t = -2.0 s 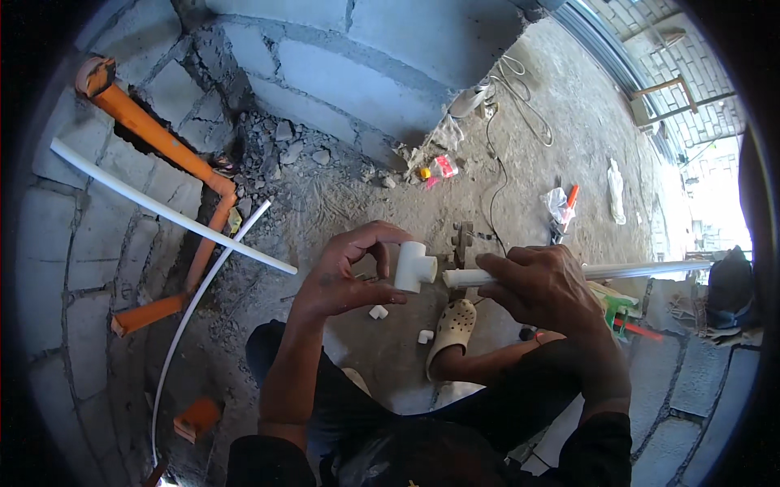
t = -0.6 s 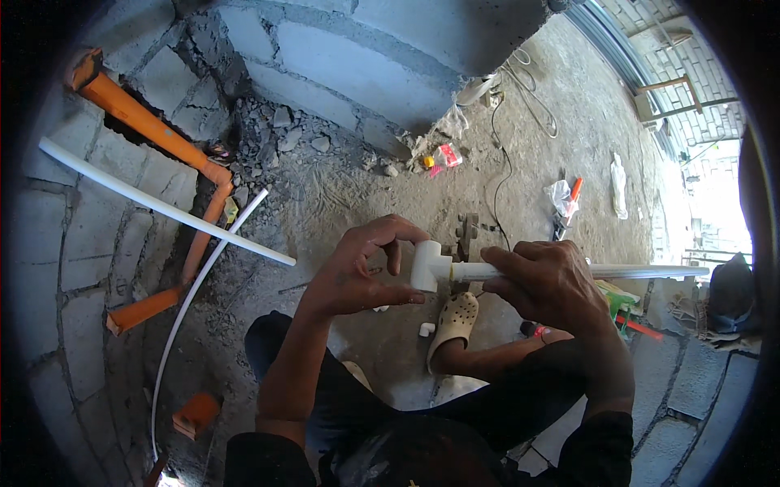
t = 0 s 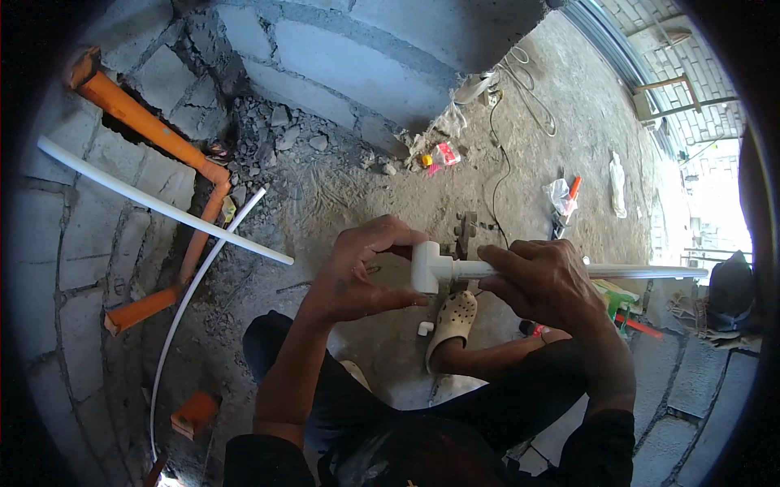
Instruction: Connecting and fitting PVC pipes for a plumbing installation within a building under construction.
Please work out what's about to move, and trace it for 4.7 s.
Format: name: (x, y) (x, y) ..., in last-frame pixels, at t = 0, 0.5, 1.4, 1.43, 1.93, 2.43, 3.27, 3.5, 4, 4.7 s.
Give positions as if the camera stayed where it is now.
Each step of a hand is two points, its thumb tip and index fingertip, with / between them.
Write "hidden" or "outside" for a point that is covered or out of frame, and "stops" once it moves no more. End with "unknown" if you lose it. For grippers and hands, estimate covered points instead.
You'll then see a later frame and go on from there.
white PVC tee fitting: (429, 268) (430, 284) (401, 294) (400, 295) (416, 306) (425, 324) (435, 330) (438, 333) (425, 295) (410, 252)
short white PVC pipe: (561, 270) (555, 282) (542, 285) (540, 284) (537, 298) (538, 315) (539, 322) (538, 323) (540, 320) (545, 260)
left hand: (424, 303)/(426, 242) (422, 319)/(427, 255) (347, 216)/(421, 223) (356, 213)/(423, 229) (398, 231)/(424, 275) (416, 260)/(435, 292) (436, 275)/(443, 296) (438, 275)/(444, 301) (449, 272)/(450, 299) (323, 202)/(369, 202)
right hand: (493, 286)/(491, 255) (492, 300)/(486, 270) (464, 309)/(460, 284) (462, 309)/(458, 283) (460, 319)/(466, 295) (464, 342)/(471, 314) (465, 348)/(472, 322) (471, 346)/(472, 318) (476, 345)/(476, 319) (456, 269)/(464, 248)

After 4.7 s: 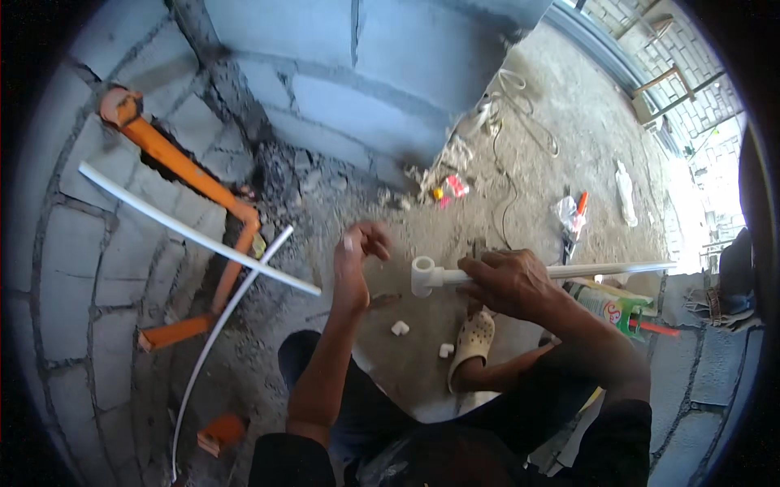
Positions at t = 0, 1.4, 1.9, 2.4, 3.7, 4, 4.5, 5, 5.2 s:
white PVC tee fitting: (424, 276) (665, 170) (653, 139) (548, 132) (563, 150) (564, 155) (573, 152) (549, 131) (548, 129)
short white PVC pipe: (548, 273) (603, 260) (594, 259) (557, 265) (561, 279) (563, 284) (564, 276) (549, 256) (550, 255)
left hand: (344, 235)/(386, 233) (387, 232)/(384, 237) (403, 217)/(406, 206) (506, 94)/(587, 112) (566, 126)/(564, 142) (573, 134)/(568, 148) (576, 130)/(577, 145) (451, 136)/(515, 101) (503, 202)/(508, 188)
right hand: (467, 289)/(473, 269) (656, 213)/(630, 178) (652, 193)/(599, 170) (563, 165)/(521, 182) (568, 180)/(525, 207) (568, 185)/(526, 212) (580, 180)/(535, 205) (568, 165)/(527, 185) (567, 163)/(528, 182)

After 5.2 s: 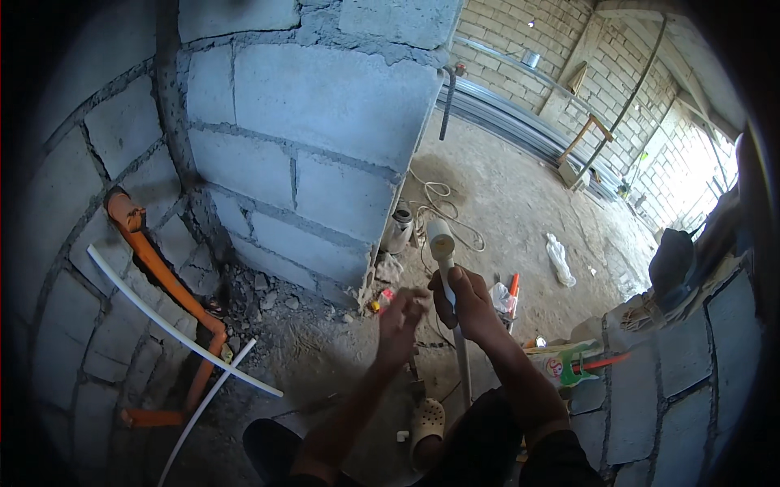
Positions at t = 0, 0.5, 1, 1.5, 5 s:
white PVC tee fitting: (440, 241) (366, 157) (428, 38) (207, 50) (183, 461)
short white PVC pipe: (459, 337) (420, 297) (341, 194) (189, 265) (95, 432)
left hand: (418, 305)/(425, 293) (454, 372)/(451, 365) (296, 335)/(298, 341) (225, 412)/(230, 417) unknown
right hand: (457, 264)/(432, 286) (420, 215)/(389, 241) (406, 80)/(351, 83) (425, 69)/(462, 48) (421, 67)/(455, 53)

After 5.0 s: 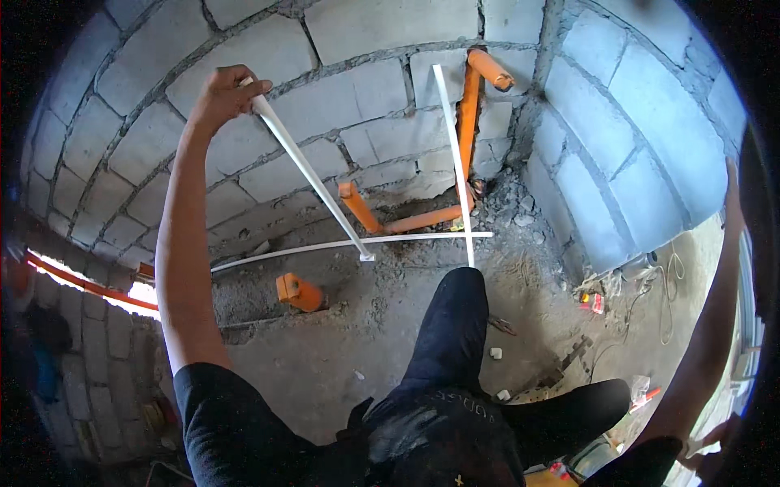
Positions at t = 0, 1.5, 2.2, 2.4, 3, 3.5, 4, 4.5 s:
white PVC tee fitting: (367, 257) (481, 191) (463, 187) (455, 195) (454, 202) (459, 209) stops
short white PVC pipe: (311, 178) (455, 76) (452, 119) (441, 126) (436, 131) (440, 135) (435, 130) (440, 137)

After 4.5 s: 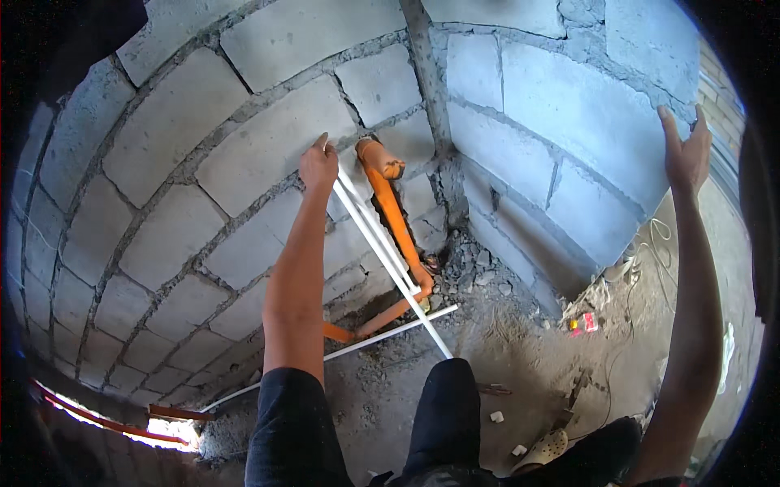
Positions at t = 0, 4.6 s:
short white PVC pipe: (374, 229) (365, 208)
left hand: (329, 145)/(326, 134) (408, 338)/(400, 335)
right hand: (662, 109)/(695, 107) (177, 196)/(216, 153)

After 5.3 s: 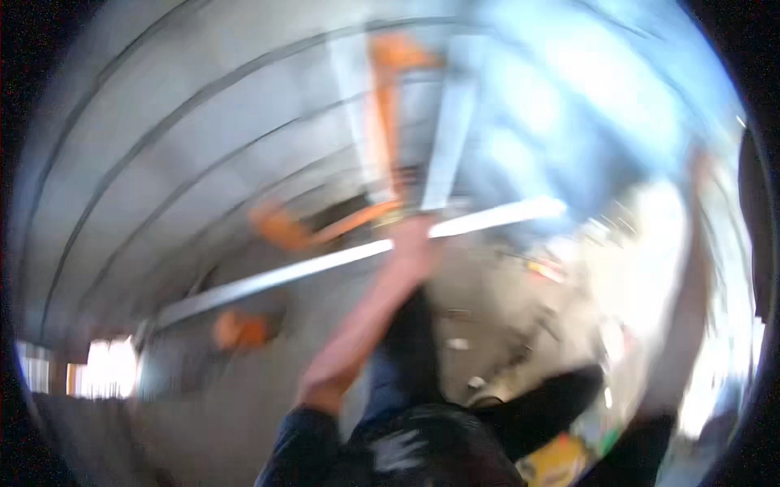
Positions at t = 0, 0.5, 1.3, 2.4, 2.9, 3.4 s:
long white PVC pipe: (360, 253) (430, 246) (524, 299) (679, 173) hidden hidden
left hand: (439, 237)/(431, 231) (462, 249)/(445, 243) (360, 280)/(353, 268) unknown
right hand: (395, 72)/(424, 57) (637, 199)/(646, 203) (685, 276)/(676, 277) unknown

